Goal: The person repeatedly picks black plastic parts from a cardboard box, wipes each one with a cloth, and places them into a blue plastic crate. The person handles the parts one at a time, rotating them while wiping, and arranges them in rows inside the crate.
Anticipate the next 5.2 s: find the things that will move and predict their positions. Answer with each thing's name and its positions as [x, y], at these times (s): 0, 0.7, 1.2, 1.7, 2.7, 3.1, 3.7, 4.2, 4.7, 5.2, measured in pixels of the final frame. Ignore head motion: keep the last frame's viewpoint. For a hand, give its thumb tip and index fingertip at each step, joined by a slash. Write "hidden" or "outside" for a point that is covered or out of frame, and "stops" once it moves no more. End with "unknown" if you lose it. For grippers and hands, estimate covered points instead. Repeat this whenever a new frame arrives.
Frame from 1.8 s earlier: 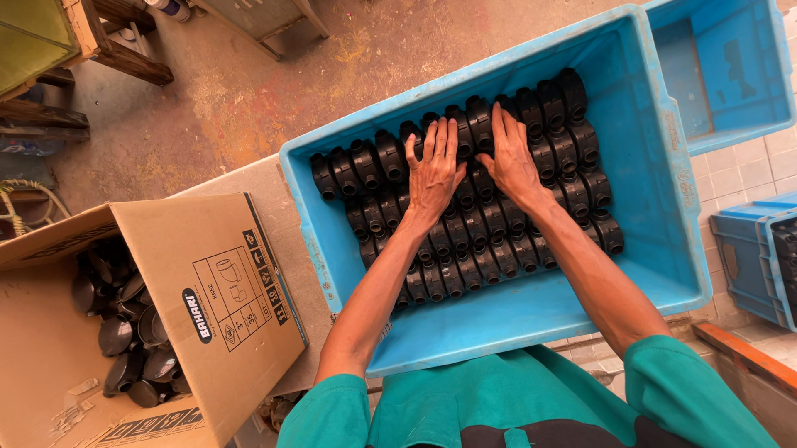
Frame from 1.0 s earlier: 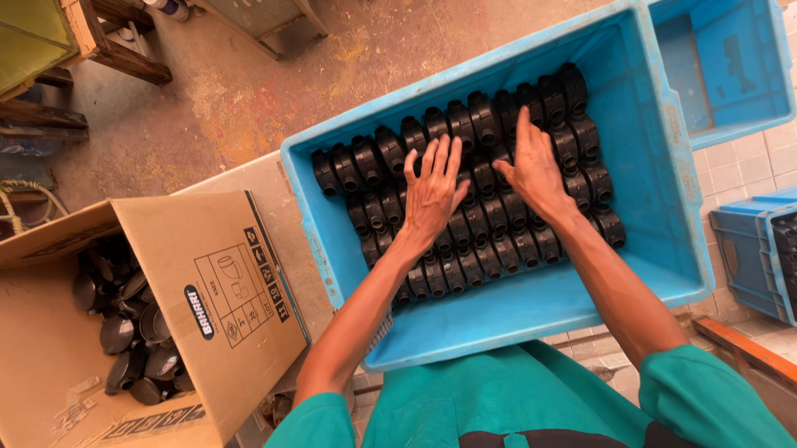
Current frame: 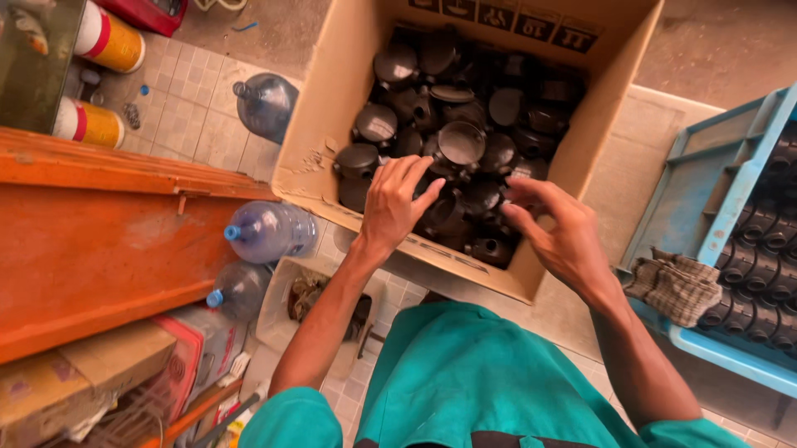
round black plastic part: [395, 63] [395, 63] [398, 74] [506, 95] [675, 296] [721, 306] [746, 305] [752, 315] [765, 316] [734, 291]
grey checked cloth: [675, 286] [675, 286] [675, 286] [675, 286] [668, 289] [726, 292] [712, 283] [755, 259] [722, 276] [709, 292]
left hand: [442, 182]/[430, 161] [413, 119]/[390, 67] [392, 92]/[387, 62] [504, 134]/[493, 76] [663, 329]/[675, 268] [703, 343]/[736, 288] [721, 342]/[752, 286] [722, 337]/[776, 308] [731, 321]/outside [722, 307]/[775, 283]
right hand: [502, 209]/[508, 185] [412, 112]/[419, 62] [407, 101]/[414, 57] [511, 156]/[536, 75] [697, 314]/[714, 303] [724, 357]/[739, 333] [746, 336]/[762, 323] [758, 319]/[779, 305] [752, 317]/[760, 296] [715, 332]/[745, 296]

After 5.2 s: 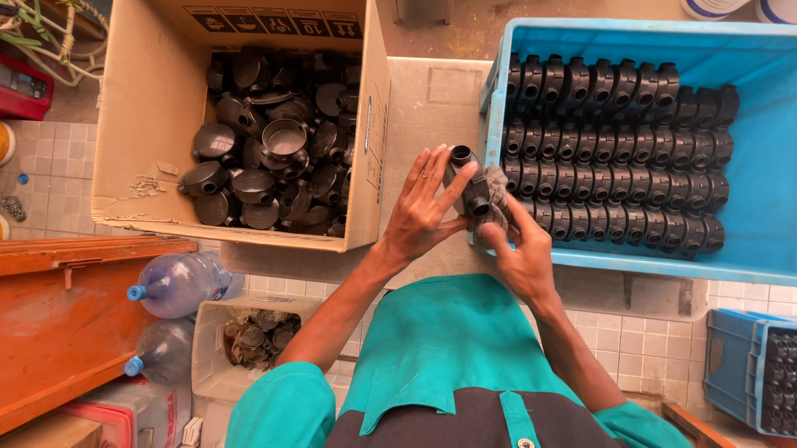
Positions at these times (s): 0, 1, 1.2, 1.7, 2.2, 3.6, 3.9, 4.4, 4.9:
round black plastic part: [472, 184] [475, 187] [480, 194] [466, 193] [477, 198] [471, 180] [469, 182] [482, 198] [480, 187]
grey checked cloth: [494, 199] [514, 181] [499, 155] [490, 179] [503, 155] [495, 185] [490, 178] [515, 205] [503, 178]
left hand: [478, 202]/[478, 165] [484, 226]/[479, 158] [489, 230]/[478, 160] [481, 229]/[468, 162] [487, 231]/[480, 169] [477, 212]/[470, 154] [480, 217]/[469, 152] [463, 227]/[495, 164] [485, 212]/[485, 153]
right hand: [481, 224]/[497, 189] [489, 229]/[491, 203] [503, 182]/[507, 159] [481, 218]/[483, 205] [496, 181]/[501, 165] [481, 232]/[482, 226] [480, 219]/[479, 214] [481, 213]/[510, 179] [491, 212]/[492, 189]

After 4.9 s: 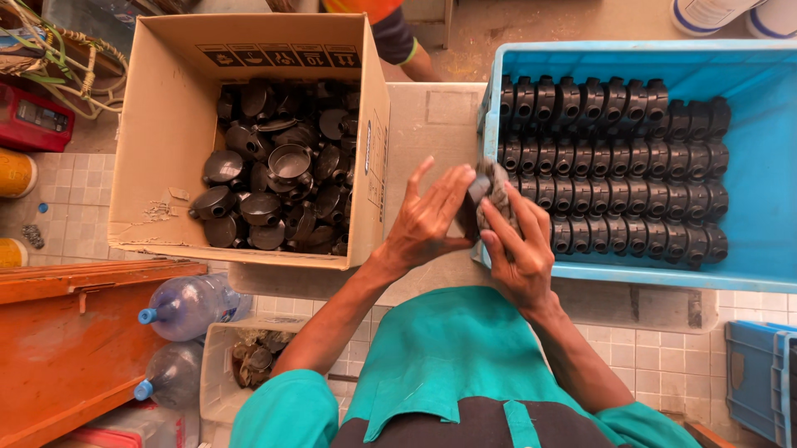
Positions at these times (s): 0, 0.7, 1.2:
round black plastic part: [473, 204] [469, 190] [465, 190]
grey checked cloth: [496, 194] [497, 216] [497, 221]
left hand: [481, 227]/[477, 171] [482, 206]/[466, 163] [477, 212]/[464, 162]
right hand: [485, 228]/[485, 205] [477, 231]/[496, 212] [475, 219]/[495, 188]

